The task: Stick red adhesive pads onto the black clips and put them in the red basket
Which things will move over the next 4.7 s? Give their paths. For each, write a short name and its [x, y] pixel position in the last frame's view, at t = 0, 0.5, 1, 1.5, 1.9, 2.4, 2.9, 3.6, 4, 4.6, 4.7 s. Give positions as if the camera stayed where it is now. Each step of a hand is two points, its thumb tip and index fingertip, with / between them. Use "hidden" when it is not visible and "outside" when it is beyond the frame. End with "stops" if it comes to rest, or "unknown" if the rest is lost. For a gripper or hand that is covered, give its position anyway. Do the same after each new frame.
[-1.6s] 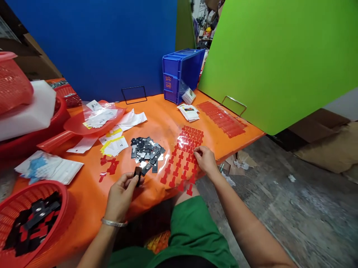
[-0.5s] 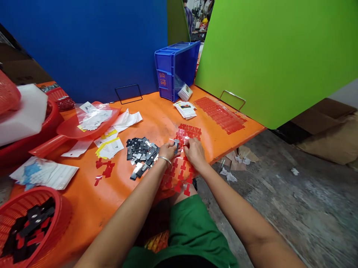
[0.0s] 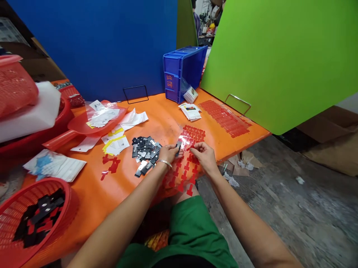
black clip: [178, 146] [162, 190] [159, 195] [160, 194] [160, 194] [160, 193] [160, 192] [159, 192] [159, 192] [150, 196] [113, 190]
red adhesive pad: [190, 150] [162, 193] [157, 200] [158, 201] [159, 200] [158, 200] [157, 199] hidden hidden [146, 200] [108, 194]
left hand: [182, 148]/[180, 148] [165, 201]/[164, 190] [160, 208]/[161, 194] [160, 209]/[162, 195] [160, 210]/[162, 195] [160, 209]/[161, 196] [157, 205]/[159, 196] [157, 202]/[159, 195] [157, 202]/[160, 194] [139, 207]/[142, 197] [100, 205]/[101, 194]
right hand: [191, 147]/[195, 148] [164, 191]/[167, 189] [159, 198]/[161, 196] [159, 199]/[161, 197] [160, 198]/[162, 197] [160, 198]/[162, 197] [158, 200]/[159, 199] [159, 193]/[159, 195] [159, 193]/[160, 195] [159, 184]/[157, 194] [161, 179]/[159, 187]

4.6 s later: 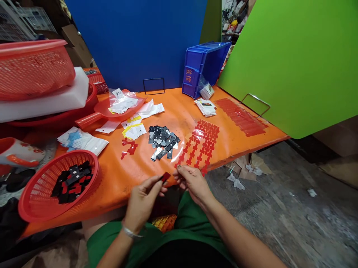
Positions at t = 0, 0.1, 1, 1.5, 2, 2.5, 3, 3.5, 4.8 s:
black clip: [164, 178] [132, 168] [83, 173] stops
black clip: hidden hidden [155, 164] [163, 173] [185, 157] [200, 145] [199, 145] [185, 161] [171, 177]
red adhesive pad: [166, 177] [133, 167] hidden hidden hidden hidden hidden hidden hidden
red adhesive pad: hidden hidden hidden hidden hidden hidden [215, 147] [199, 160] [173, 178]
left hand: [161, 181]/[161, 175] [128, 173]/[127, 166] [155, 162]/[159, 166] [167, 174]/[166, 173] [191, 159]/[187, 159] [204, 147]/[203, 145] [202, 147]/[202, 146] [189, 163]/[185, 158] [176, 184]/[174, 175]
right hand: [178, 165]/[174, 174] [179, 162]/[176, 169] [159, 171]/[154, 168] [176, 168]/[172, 166] [211, 148]/[209, 149] [209, 148]/[207, 150] [215, 146]/[215, 147] [198, 159]/[203, 159] [174, 177]/[177, 177]

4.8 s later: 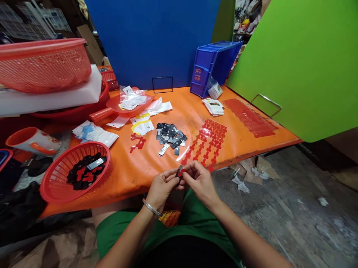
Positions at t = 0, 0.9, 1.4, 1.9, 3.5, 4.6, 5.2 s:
black clip: [179, 171] [180, 171] [182, 170] [182, 170] [85, 153] hidden hidden
left hand: [184, 178]/[182, 170] [183, 175]/[181, 170] [184, 173]/[184, 168] [185, 173]/[184, 168] [83, 158]/[80, 148] [162, 163]/[164, 162] [162, 163]/[163, 162]
right hand: [182, 171]/[185, 171] [182, 172]/[184, 172] [188, 167]/[186, 168] [187, 165]/[187, 168] [170, 152]/[169, 155] [167, 162]/[163, 160] [167, 164]/[162, 159]

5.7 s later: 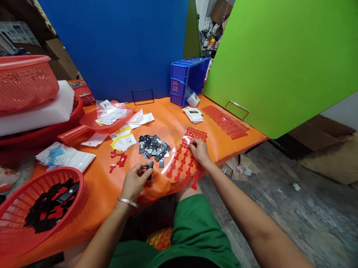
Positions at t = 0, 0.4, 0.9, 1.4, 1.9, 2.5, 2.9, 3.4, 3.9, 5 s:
black clip: [150, 167] [168, 151] [180, 142] [178, 147] [157, 175] [156, 176] [156, 176] [156, 175] [157, 176] [156, 179]
red adhesive pad: hidden hidden [187, 144] [190, 146] [160, 175] [159, 175] [159, 175] [157, 175] [158, 176] [157, 178]
left hand: [154, 169]/[151, 166] [175, 151]/[170, 150] [182, 142]/[180, 141] [180, 147]/[178, 146] [162, 181]/[159, 174] stops
right hand: [193, 144]/[190, 145] [188, 143]/[187, 144] [189, 144]/[187, 144] [190, 144]/[194, 145] [160, 176]/[162, 173] [158, 176]/[161, 173] [158, 176]/[161, 174] [158, 176]/[160, 175] [161, 171]/[160, 173] [157, 169]/[162, 179]

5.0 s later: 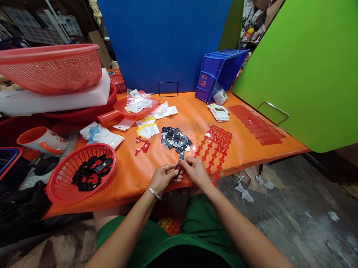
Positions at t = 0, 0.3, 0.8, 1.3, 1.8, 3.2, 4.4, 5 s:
black clip: [178, 169] [167, 168] hidden hidden hidden hidden hidden hidden
black clip: hidden hidden [178, 145] [168, 146] [167, 167] [182, 148] [189, 152] [176, 165]
red adhesive pad: [179, 168] [168, 166] hidden hidden hidden hidden hidden hidden
red adhesive pad: hidden hidden hidden hidden hidden hidden [201, 150] [178, 167]
left hand: [183, 170]/[182, 167] [168, 165]/[170, 162] [120, 163]/[123, 157] [153, 163]/[155, 161] [165, 166]/[167, 164] [186, 148]/[180, 150] [195, 148]/[192, 147] [180, 171]/[177, 167]
right hand: [180, 160]/[183, 170] [185, 156]/[184, 166] [175, 146]/[176, 146] [176, 144]/[172, 146] [179, 160]/[175, 160] [213, 136]/[212, 135] [203, 147]/[208, 147] [178, 165]/[182, 164]

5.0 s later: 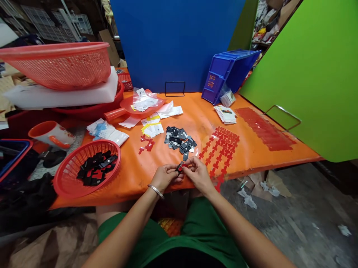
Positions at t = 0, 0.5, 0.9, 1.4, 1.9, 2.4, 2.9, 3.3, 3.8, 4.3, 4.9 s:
black clip: [180, 166] [180, 167] [179, 167] [180, 165] [181, 166] [181, 167] [181, 169] [112, 149] hidden hidden hidden
black clip: hidden hidden hidden hidden hidden hidden hidden hidden hidden [190, 145] [183, 138]
red adhesive pad: [182, 168] [181, 168] [181, 168] [181, 166] [182, 166] [160, 160] [136, 153] [113, 147] hidden hidden hidden
left hand: [184, 172]/[181, 168] [183, 172]/[181, 168] [183, 173]/[181, 168] [184, 170]/[181, 168] [184, 169]/[181, 168] [183, 170]/[182, 168] [184, 171]/[182, 169] [111, 153]/[112, 149] [156, 167]/[158, 165] [177, 169]/[178, 168] [177, 167]/[177, 166]
right hand: [182, 166]/[186, 166] [182, 166]/[186, 165] [181, 166]/[185, 166] [181, 166]/[185, 166] [186, 165]/[185, 166] [184, 164]/[186, 165] [182, 162]/[183, 167] [185, 156]/[182, 157] [220, 147]/[218, 147] [199, 143]/[195, 145] [188, 138]/[184, 140]

